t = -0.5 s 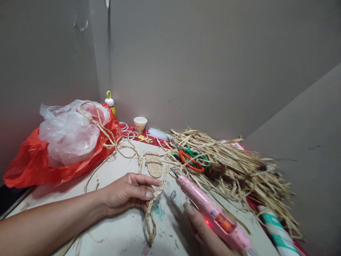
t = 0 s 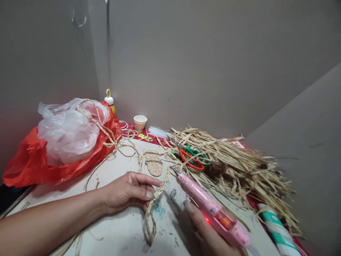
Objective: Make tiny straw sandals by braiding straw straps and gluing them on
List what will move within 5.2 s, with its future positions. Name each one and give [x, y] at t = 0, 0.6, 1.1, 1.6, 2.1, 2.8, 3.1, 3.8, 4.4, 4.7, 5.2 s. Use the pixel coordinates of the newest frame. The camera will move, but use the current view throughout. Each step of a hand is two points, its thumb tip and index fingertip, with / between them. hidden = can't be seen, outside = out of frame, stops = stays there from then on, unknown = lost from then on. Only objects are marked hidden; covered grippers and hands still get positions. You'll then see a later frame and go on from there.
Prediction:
pink hot glue gun: [212, 209] [203, 191] hidden hidden hidden hidden hidden hidden hidden hidden hidden
braided straw strip: [159, 192] [143, 181] [131, 168] [134, 166] [138, 163] [131, 167] [128, 171] [124, 179] [128, 176] [129, 169] [132, 160]
left hand: [156, 199]/[161, 187] [147, 177]/[153, 159] [124, 172]/[142, 136] [116, 180]/[151, 151] [125, 165]/[128, 159] [123, 165]/[134, 169] [123, 166]/[130, 172] [127, 167]/[123, 168] [126, 168]/[133, 173] [128, 170]/[146, 171] [130, 170]/[142, 163]
right hand: [184, 200]/[193, 219] [200, 196]/[203, 196] [226, 204]/[212, 194] unknown

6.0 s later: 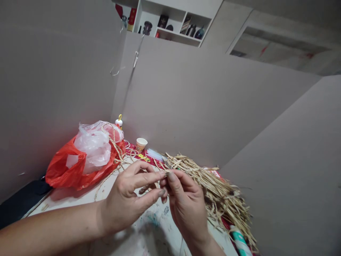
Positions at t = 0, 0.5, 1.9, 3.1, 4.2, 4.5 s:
braided straw strip: [164, 176] [161, 178] [152, 179] [158, 162] [152, 171] [150, 168]
left hand: [160, 188]/[172, 176] [155, 183]/[166, 178] [139, 158]/[150, 153] [151, 163]/[152, 152] [149, 165]/[143, 159] [147, 162]/[138, 158]
right hand: [169, 175]/[164, 176] [167, 176]/[162, 186] [171, 175]/[185, 140] [169, 141]/[172, 120] [153, 148]/[153, 122] [152, 143]/[152, 119]

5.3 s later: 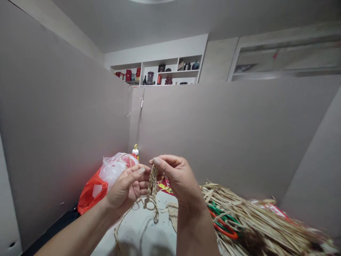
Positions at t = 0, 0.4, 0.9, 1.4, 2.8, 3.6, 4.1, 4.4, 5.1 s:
braided straw strip: [152, 181] [152, 177] [150, 171] [151, 169] [154, 177] [154, 170] [147, 164] [147, 165] [147, 178]
left hand: [147, 170]/[150, 173] [158, 186]/[158, 183] [154, 181]/[159, 172] [152, 183]/[157, 176] [153, 191]/[154, 191] [152, 186]/[150, 186] [147, 177]/[146, 178] [147, 177]/[146, 178] [146, 176]/[146, 175]
right hand: [153, 160]/[151, 165] [152, 157]/[152, 163] [155, 154]/[154, 160] [153, 170]/[149, 164] [161, 158]/[155, 169] [153, 176]/[147, 173] [171, 150]/[174, 138] [176, 154]/[177, 153] [148, 181]/[145, 183]

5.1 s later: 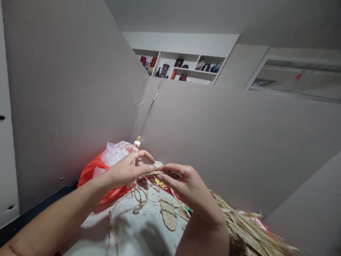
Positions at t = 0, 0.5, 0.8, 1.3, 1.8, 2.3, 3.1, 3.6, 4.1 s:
pink hot glue gun: hidden hidden hidden hidden hidden hidden outside outside [199, 235]
braided straw strip: [156, 171] [153, 175] [162, 179] [164, 174] [164, 173] [161, 157] [169, 201] [173, 203] [172, 199]
left hand: [157, 169]/[155, 168] [158, 166]/[152, 180] [149, 152]/[147, 163] [160, 174]/[162, 174] [162, 175]/[165, 174] [154, 160]/[154, 160] [165, 198]/[163, 197] [167, 204]/[166, 204] [164, 207]/[166, 202]
right hand: [157, 175]/[152, 176] [152, 179]/[151, 180] [165, 181]/[164, 182] [167, 179]/[166, 170] [168, 174]/[167, 170] [164, 156]/[161, 147] outside unknown

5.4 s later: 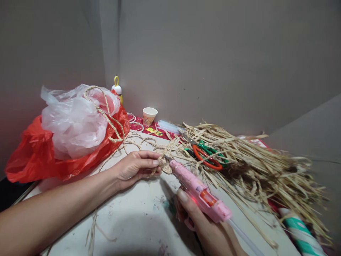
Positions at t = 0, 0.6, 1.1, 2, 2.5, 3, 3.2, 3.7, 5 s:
pink hot glue gun: [198, 191] [196, 193] [194, 194] [199, 194] [197, 196] [202, 195] [203, 194] [222, 223] hidden
braided straw strip: [167, 150] [167, 150] [167, 151] [168, 150] [165, 149] [162, 144] [163, 144] [181, 150] hidden
left hand: [160, 165]/[160, 158] [159, 164]/[160, 158] [157, 164]/[159, 157] [157, 164]/[159, 158] [157, 164]/[158, 158] [153, 159]/[155, 153] [154, 159]/[155, 152] [170, 168]/[161, 157] unknown

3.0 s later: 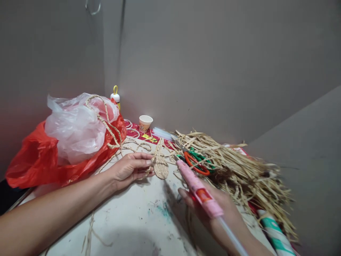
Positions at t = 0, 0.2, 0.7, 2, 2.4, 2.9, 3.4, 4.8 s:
pink hot glue gun: [192, 198] [193, 198] [206, 220] hidden hidden hidden hidden hidden
braided straw strip: [158, 151] [159, 151] [175, 158] hidden hidden hidden hidden hidden
left hand: [149, 165]/[151, 159] [150, 165]/[151, 159] [165, 173]/[157, 164] unknown

